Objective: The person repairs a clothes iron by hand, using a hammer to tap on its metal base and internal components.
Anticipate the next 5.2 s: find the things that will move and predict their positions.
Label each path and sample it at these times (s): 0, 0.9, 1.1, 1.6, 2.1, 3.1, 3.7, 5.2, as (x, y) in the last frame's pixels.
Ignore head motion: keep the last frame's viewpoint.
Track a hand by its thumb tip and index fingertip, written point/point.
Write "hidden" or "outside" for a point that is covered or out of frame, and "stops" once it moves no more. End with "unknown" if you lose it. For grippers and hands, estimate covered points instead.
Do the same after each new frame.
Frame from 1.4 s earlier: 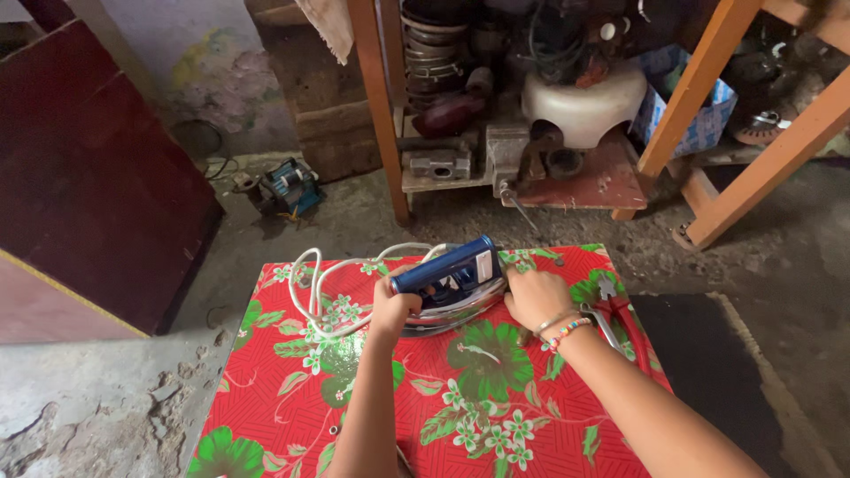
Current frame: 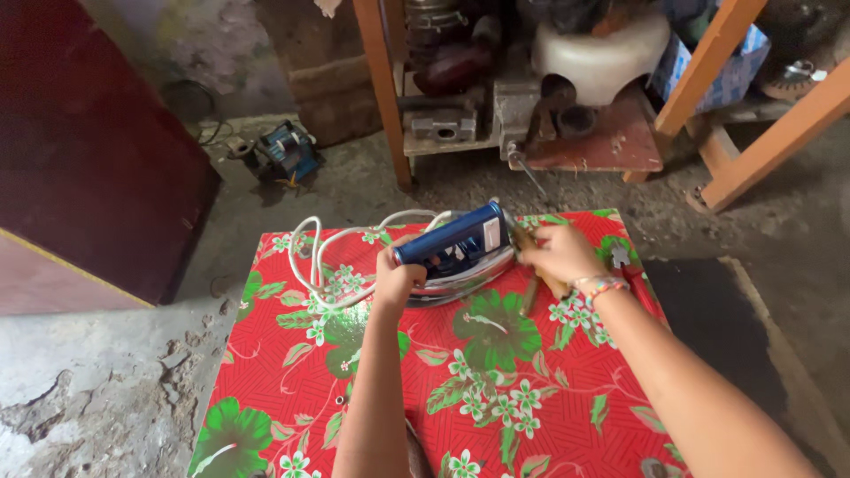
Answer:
small hammer with wooden handle: (534, 255) (509, 280) (508, 285) (506, 305) (498, 311) (553, 289) (545, 293) (532, 296)
right hand: (523, 259)/(529, 253) (517, 304)/(513, 269) (512, 312)/(513, 272) (505, 329)/(512, 292) (499, 334)/(503, 298) (564, 292)/(545, 272) (554, 294)/(538, 276) (510, 317)/(536, 271)

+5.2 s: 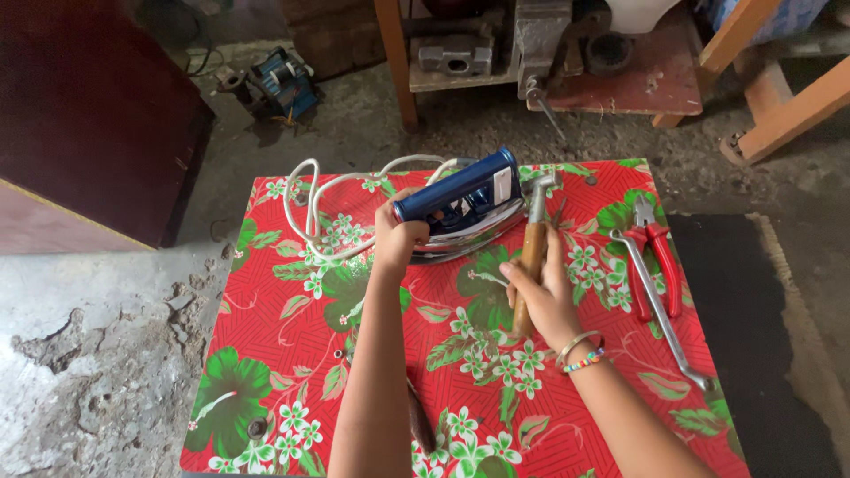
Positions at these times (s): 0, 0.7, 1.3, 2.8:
small hammer with wooden handle: (533, 247) (542, 250) (541, 249) (480, 251)
right hand: (507, 269)/(538, 220) (522, 264)/(532, 228) (522, 264)/(536, 225) (471, 284)/(487, 227)

